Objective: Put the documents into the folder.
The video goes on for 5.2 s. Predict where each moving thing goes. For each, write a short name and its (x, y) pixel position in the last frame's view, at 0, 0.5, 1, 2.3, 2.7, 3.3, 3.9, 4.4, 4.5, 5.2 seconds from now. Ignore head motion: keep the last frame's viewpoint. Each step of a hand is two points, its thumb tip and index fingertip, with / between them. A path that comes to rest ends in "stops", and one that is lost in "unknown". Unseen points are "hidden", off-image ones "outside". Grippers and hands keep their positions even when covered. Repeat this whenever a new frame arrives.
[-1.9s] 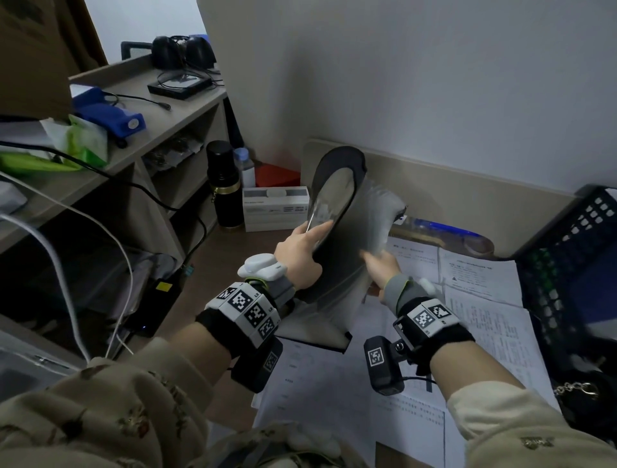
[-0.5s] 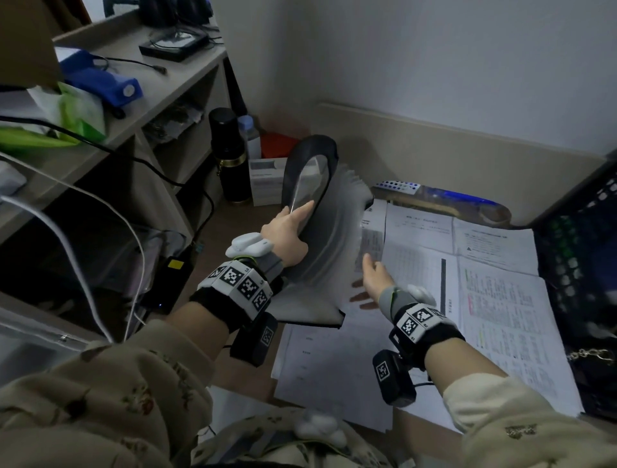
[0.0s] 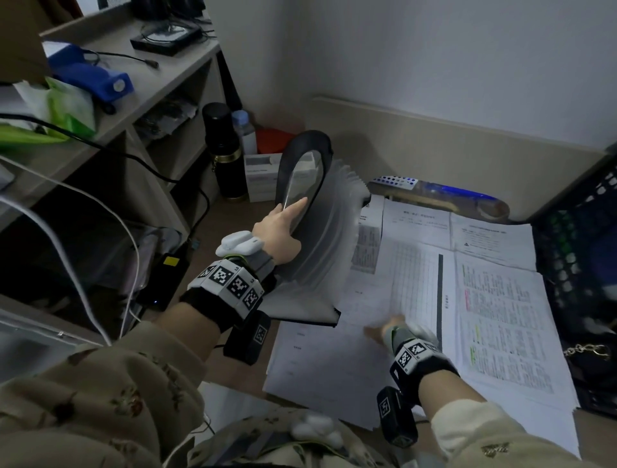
translucent accordion folder with black trim: (314, 234) (315, 235) (314, 235) (318, 238) (318, 239) (320, 240) (326, 242) (327, 251) (327, 257) (317, 243)
white sheets with faint table print: (330, 347) (326, 346) (347, 327) (361, 310) (361, 305) (369, 291) (399, 241) (424, 179) (407, 188) (355, 229)
left hand: (285, 239)/(303, 195) (284, 241)/(304, 197) (282, 241)/(301, 195) (285, 244)/(302, 197) (287, 246)/(306, 199) (288, 246)/(306, 199) (295, 250)/(313, 203) (302, 251)/(319, 207) (302, 251)/(319, 207) (300, 242)/(310, 198)
right hand: (366, 323)/(398, 321) (365, 327)/(377, 330) (404, 295)/(408, 310) (383, 322)/(391, 322) (383, 312)/(389, 315) (391, 302)/(396, 300) (430, 256)/(426, 257) (450, 217)/(445, 211) (433, 220)/(427, 215) (384, 255)/(376, 260)

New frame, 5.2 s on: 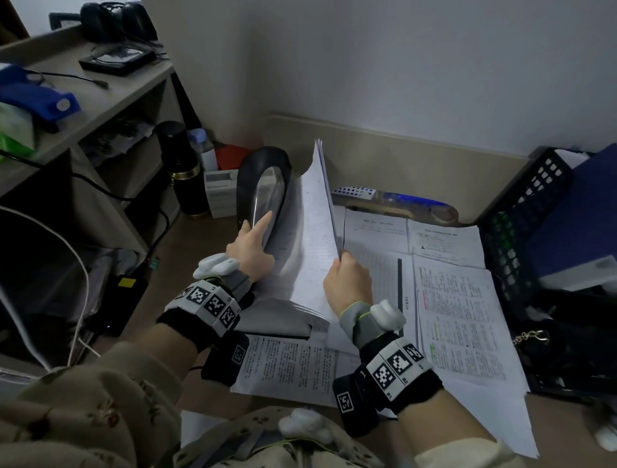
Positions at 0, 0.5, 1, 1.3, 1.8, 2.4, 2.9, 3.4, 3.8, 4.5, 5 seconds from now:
translucent accordion folder with black trim: (276, 253) (277, 250) (274, 249) (276, 243) (262, 240) (254, 238) (261, 238) (257, 238) (256, 236) stops
white sheets with faint table print: (308, 236) (297, 230) (289, 226) hidden hidden hidden hidden hidden hidden hidden hidden
left hand: (258, 253)/(266, 209) (256, 254)/(269, 208) (251, 255)/(264, 207) (249, 253)/(261, 205) (248, 233)/(243, 197) (223, 246)/(236, 195) (232, 249)/(245, 197) (225, 248)/(239, 196) (223, 247)/(238, 195) (220, 245)/(234, 194) (218, 245)/(231, 193)
right hand: (338, 260)/(332, 265) (319, 250)/(318, 250) (289, 239)/(289, 251) (270, 247)/(273, 269) (230, 268)/(232, 257) (327, 242)/(323, 234) (312, 329)/(314, 310) (320, 327)/(330, 306) (309, 327)/(317, 300) (316, 309)/(328, 325) (336, 300)/(328, 297)

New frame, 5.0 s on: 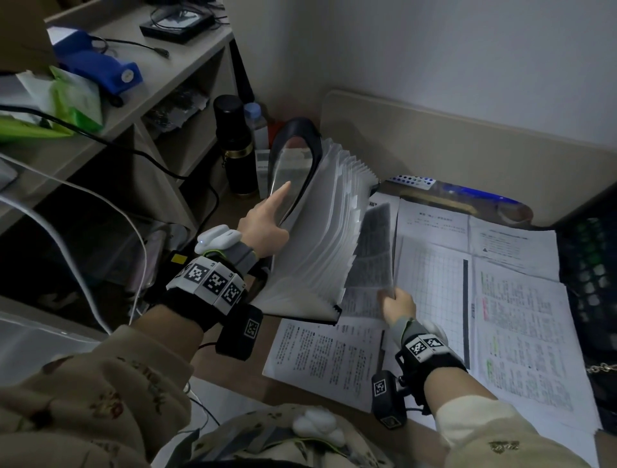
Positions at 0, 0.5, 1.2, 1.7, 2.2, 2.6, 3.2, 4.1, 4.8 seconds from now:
translucent accordion folder with black trim: (308, 228) (312, 229) (339, 246) (344, 248) (348, 249) (349, 247) (345, 244) (333, 243) (321, 236)
densely printed gray-looking sheets: (370, 261) (389, 258) (433, 324) (459, 346) (476, 308) (542, 239) (442, 276) (341, 259) hidden
left hand: (274, 236)/(291, 180) (276, 235)/(291, 181) (318, 249)/(331, 204) (327, 259)/(337, 211) (329, 259)/(342, 213) (328, 253)/(339, 207) (326, 247)/(333, 200) (301, 247)/(322, 194) (305, 228)/(302, 184)
right hand: (387, 300)/(377, 295) (406, 290)/(401, 284) (415, 340)/(419, 337) (398, 339)/(396, 345) (428, 305)/(426, 296) (499, 260)/(495, 252) (415, 271)/(405, 277) (339, 249)/(346, 265) (305, 248)/(323, 219)

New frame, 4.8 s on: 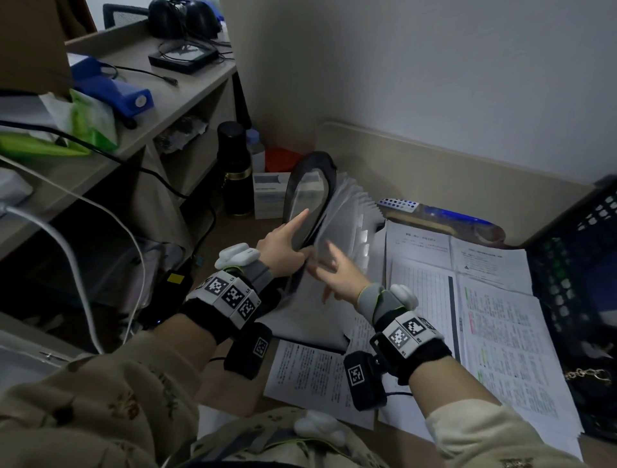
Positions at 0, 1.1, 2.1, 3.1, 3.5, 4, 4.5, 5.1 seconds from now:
translucent accordion folder with black trim: (324, 253) (313, 246) (314, 244) (331, 255) (333, 257) (335, 258) (345, 262) (343, 260)
white sheet with blocks of black text: (323, 362) (323, 362) (325, 355) (370, 331) (366, 327) (382, 304) (479, 239) (402, 264)
left hand: (310, 245)/(306, 204) (278, 250)/(295, 199) (278, 251)/(296, 199) (299, 259)/(316, 211) (302, 260)/(319, 212) (307, 260)/(320, 214) (328, 265)/(335, 222) (327, 263)/(333, 219)
right hand: (310, 264)/(325, 237) (358, 328)/(360, 322) (347, 347)/(363, 340) (398, 349)/(404, 352) (387, 333)/(389, 337) (400, 317)/(399, 323) (487, 270)/(473, 268) (422, 285)/(413, 283)

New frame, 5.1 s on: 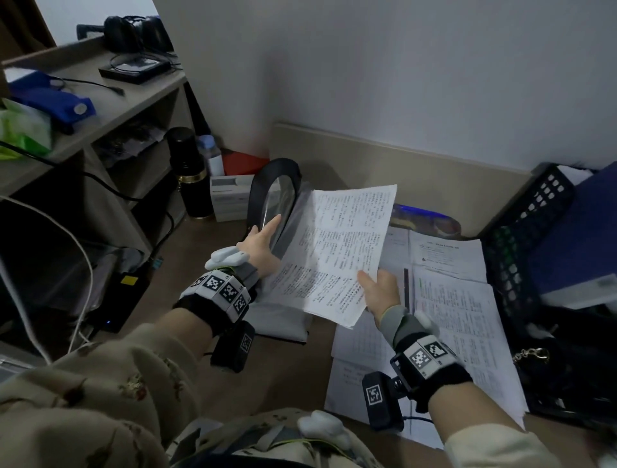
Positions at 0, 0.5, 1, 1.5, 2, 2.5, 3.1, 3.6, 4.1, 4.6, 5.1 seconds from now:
translucent accordion folder with black trim: (285, 253) (279, 253) (269, 249) (268, 246) (267, 244) (263, 243) (259, 240) (258, 233) (251, 226) (258, 232) (258, 235)
white sheet with blocks of black text: (337, 253) (321, 252) (281, 248) (268, 251) (264, 248) hidden hidden hidden hidden hidden hidden
white sheets with barcodes: (318, 240) (318, 240) (318, 240) (318, 240) (318, 240) (318, 240) (318, 240) (318, 240) (308, 243) (305, 274) (305, 285)
left hand: (269, 256)/(274, 214) (265, 255)/(271, 212) (240, 250)/(258, 204) (236, 248)/(252, 200) (233, 245)/(248, 198) (253, 231)/(239, 196) (230, 244)/(237, 198) (223, 237)/(239, 191) (216, 232)/(230, 186) (224, 238)/(237, 193) (228, 240)/(241, 193)
right hand: (360, 273)/(354, 272) (348, 272)/(341, 276) (301, 245)/(297, 257) (273, 257)/(297, 247) (271, 258)/(282, 254) (235, 274)/(247, 259) (257, 254)/(258, 239) (316, 280)/(318, 268) (302, 302)/(302, 284) (308, 332)/(305, 322) (314, 319)/(315, 312)

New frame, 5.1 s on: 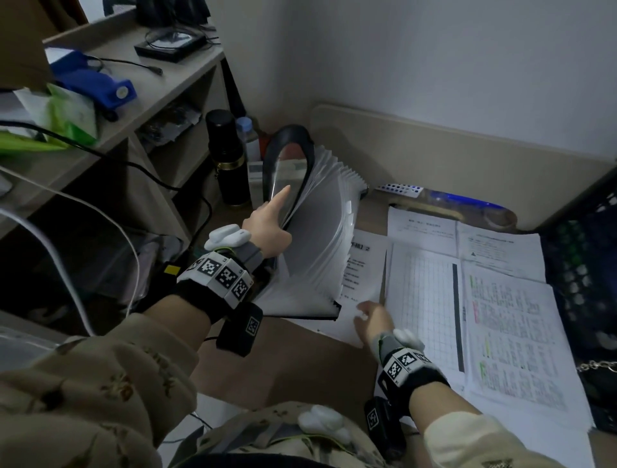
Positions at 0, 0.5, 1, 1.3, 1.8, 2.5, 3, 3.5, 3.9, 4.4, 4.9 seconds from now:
translucent accordion folder with black trim: (307, 230) (303, 225) (296, 223) (295, 223) (295, 223) (297, 224) (301, 228) (301, 227) (302, 228) (307, 230) (310, 233)
white sheets with barcodes: (357, 285) (350, 282) (343, 274) (340, 273) (339, 273) (345, 272) (369, 278) (374, 278) (373, 279) (373, 289) (377, 288)
left hand: (276, 235)/(288, 185) (269, 233)/(280, 182) (264, 232)/(273, 181) (262, 231)/(271, 180) (261, 229)/(270, 179) (264, 230)/(273, 181) (268, 234)/(278, 183) (269, 232)/(277, 182) (268, 233)/(278, 183) (274, 236)/(285, 185) (281, 239)/(292, 187)
right hand: (358, 316)/(358, 307) (355, 316)/(366, 324) (360, 317)/(369, 312) (363, 314)/(378, 305) (360, 312)/(374, 311) (378, 297)/(378, 306) (378, 312)/(382, 315) (376, 305)/(379, 312) (383, 300)/(381, 302) (374, 309)/(373, 312) (384, 300)/(382, 300)

